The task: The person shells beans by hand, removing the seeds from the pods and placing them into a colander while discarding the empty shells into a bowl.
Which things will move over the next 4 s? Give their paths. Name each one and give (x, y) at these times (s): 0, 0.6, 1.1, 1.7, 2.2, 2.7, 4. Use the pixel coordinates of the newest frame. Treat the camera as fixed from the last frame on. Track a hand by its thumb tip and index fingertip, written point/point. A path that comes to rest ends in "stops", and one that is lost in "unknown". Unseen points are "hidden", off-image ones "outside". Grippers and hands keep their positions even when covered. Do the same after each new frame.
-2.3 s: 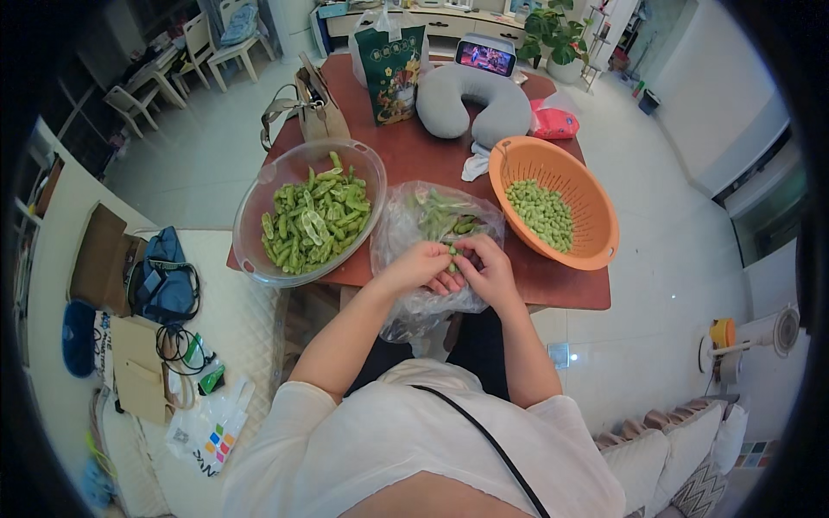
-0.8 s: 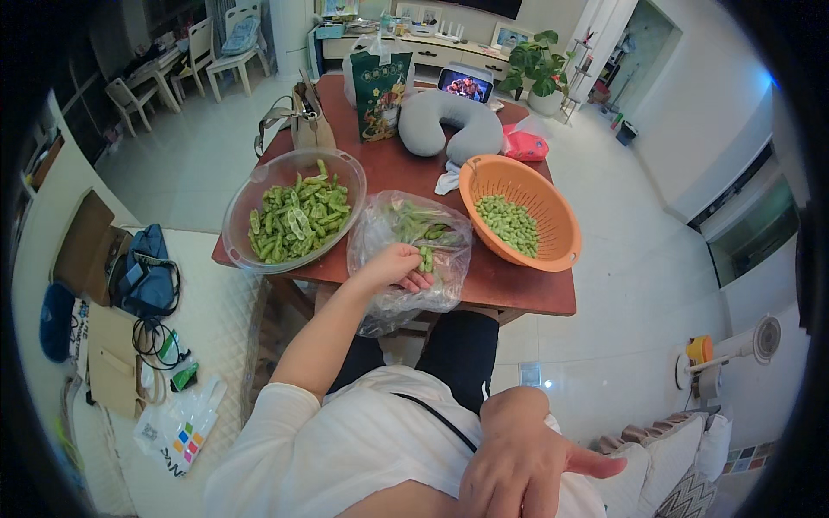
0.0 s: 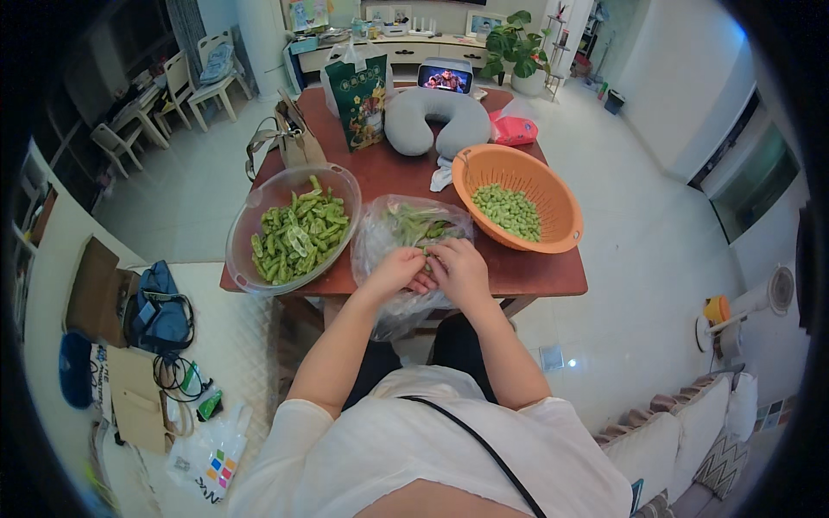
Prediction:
right hand: (433, 260)/(433, 250) (432, 256)/(433, 250) (454, 259)/(450, 259) (456, 266)/(453, 263) (537, 219)/(537, 203) (444, 266)/(440, 255) (447, 261)/(443, 255)

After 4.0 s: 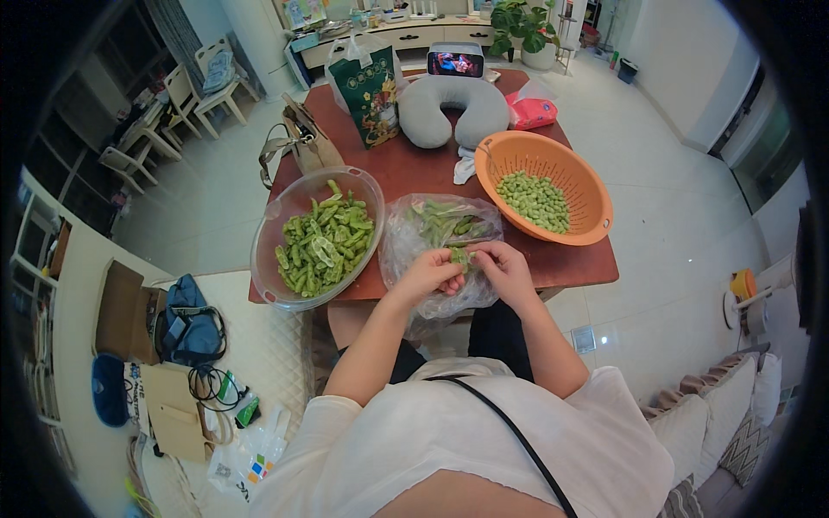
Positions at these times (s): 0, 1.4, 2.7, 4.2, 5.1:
right hand: (476, 257)/(472, 251) (550, 216)/(552, 204) (446, 199)/(443, 182) (623, 233)/(624, 244) (468, 268)/(466, 255)

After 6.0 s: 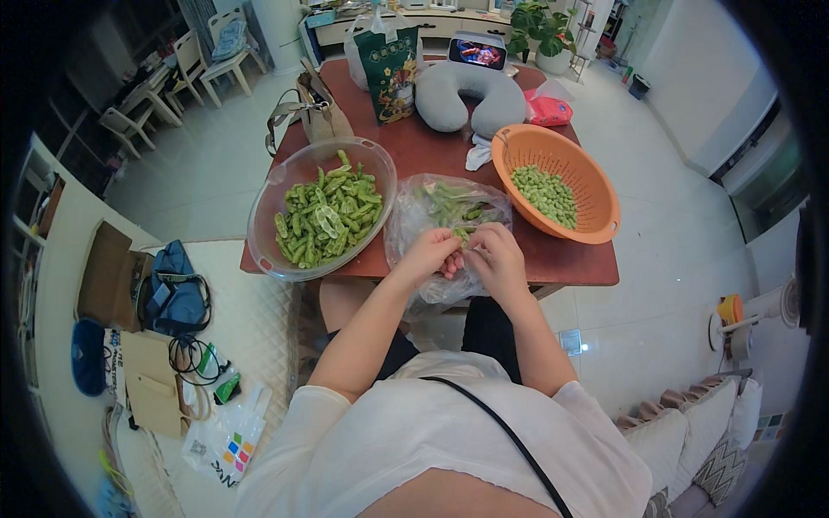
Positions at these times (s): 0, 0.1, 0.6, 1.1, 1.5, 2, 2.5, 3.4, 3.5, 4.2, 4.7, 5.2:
green bean pod: (461, 236) (462, 237) (463, 239) (463, 237) (463, 235) (449, 227) (309, 212) hidden hidden hidden hidden hidden
left hand: (460, 238)/(460, 249) (459, 237)/(459, 248) (456, 237)/(457, 249) (458, 236)/(457, 248) (458, 237)/(459, 247) (443, 229)/(450, 239) (303, 216)/(301, 219) (434, 249)/(432, 227) (432, 246)/(432, 227) (454, 258)/(455, 245) (461, 275)/(456, 268) (463, 244)/(464, 250)
right hand: (471, 251)/(476, 242) (471, 251)/(478, 243) (526, 230)/(528, 222) (561, 222)/(563, 217) (483, 225)/(481, 218) (480, 229)/(481, 219) (480, 229)/(480, 217) (431, 205)/(438, 195) (436, 206)/(442, 198) (470, 253)/(479, 245) (466, 270)/(473, 265) (465, 240)/(475, 242)

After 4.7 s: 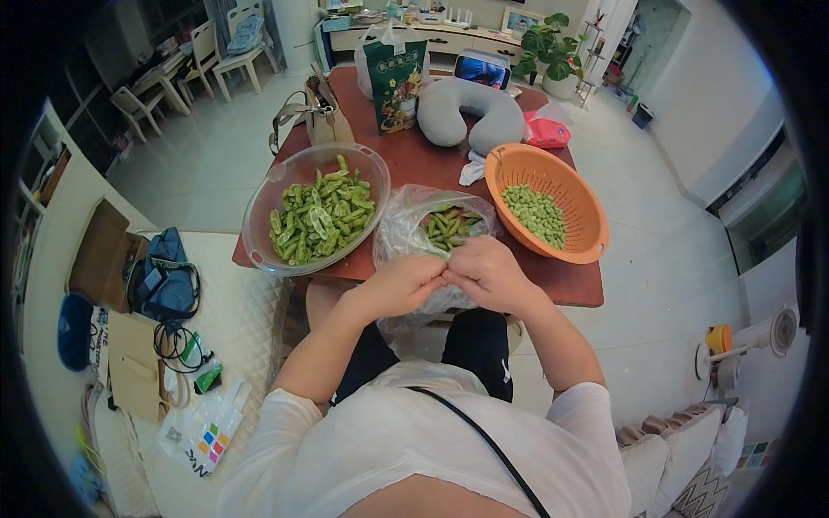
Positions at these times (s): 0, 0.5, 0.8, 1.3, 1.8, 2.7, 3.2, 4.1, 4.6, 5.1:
green bean pod: (446, 258) (448, 243) (430, 235) (434, 235) (438, 235) (439, 255) (442, 250) (454, 251) (448, 252) (441, 244)
left hand: (444, 284)/(440, 278) (450, 254)/(450, 261) (428, 216)/(437, 223) (441, 245)/(444, 255) (436, 240)/(446, 246) (441, 247)/(446, 261) (446, 241)/(449, 253) (458, 258)/(454, 268) (454, 252)/(455, 265) (440, 235)/(446, 242)
right hand: (450, 280)/(457, 275) (452, 251)/(461, 254) (445, 260)/(454, 261) (418, 211)/(421, 204) (443, 228)/(450, 234) (443, 238)/(446, 250) (447, 236)/(448, 245) (455, 253)/(457, 247) (448, 248)/(451, 244) (446, 241)/(444, 235)

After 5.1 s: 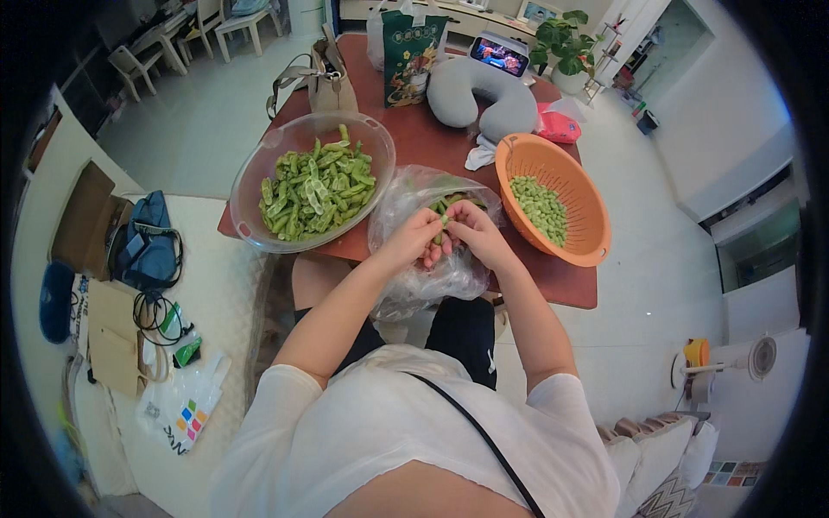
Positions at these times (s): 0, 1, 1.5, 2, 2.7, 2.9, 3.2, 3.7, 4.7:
left hand: (440, 219)/(445, 227) (446, 235)/(439, 233) (443, 238)/(440, 231) (442, 223)/(436, 233) (431, 212)/(440, 227) (435, 216)/(442, 230) (438, 221)/(444, 224) (441, 228)/(444, 233) (433, 217)/(439, 230)
right hand: (446, 226)/(444, 220) (452, 230)/(452, 214) (450, 229)/(450, 216) (447, 233)/(449, 218) (449, 225)/(454, 215) (447, 229)/(454, 217) (447, 225)/(453, 219) (448, 231)/(453, 225) (467, 222)/(469, 218)

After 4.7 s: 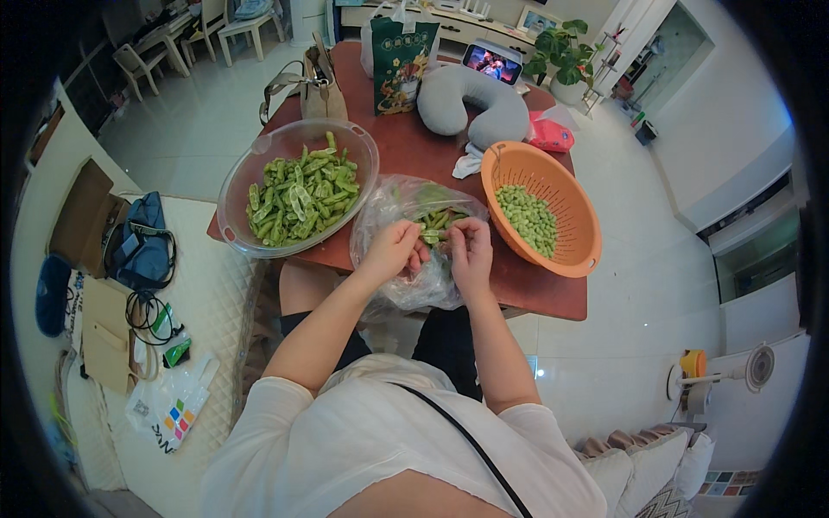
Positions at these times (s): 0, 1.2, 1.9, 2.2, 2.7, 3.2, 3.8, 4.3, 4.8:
left hand: (418, 225)/(425, 238) (417, 232)/(426, 242) (420, 236)/(430, 244) (418, 237)/(430, 239) (418, 233)/(428, 237) (420, 234)/(429, 239) (425, 240)/(427, 241) stops
right hand: (452, 231)/(455, 226) (472, 238)/(479, 232) (427, 242)/(430, 231) (429, 241)/(436, 233) (433, 241)/(444, 232) (435, 239)/(444, 228) (525, 231)/(532, 229) (436, 243)/(450, 215) (434, 241)/(435, 232)

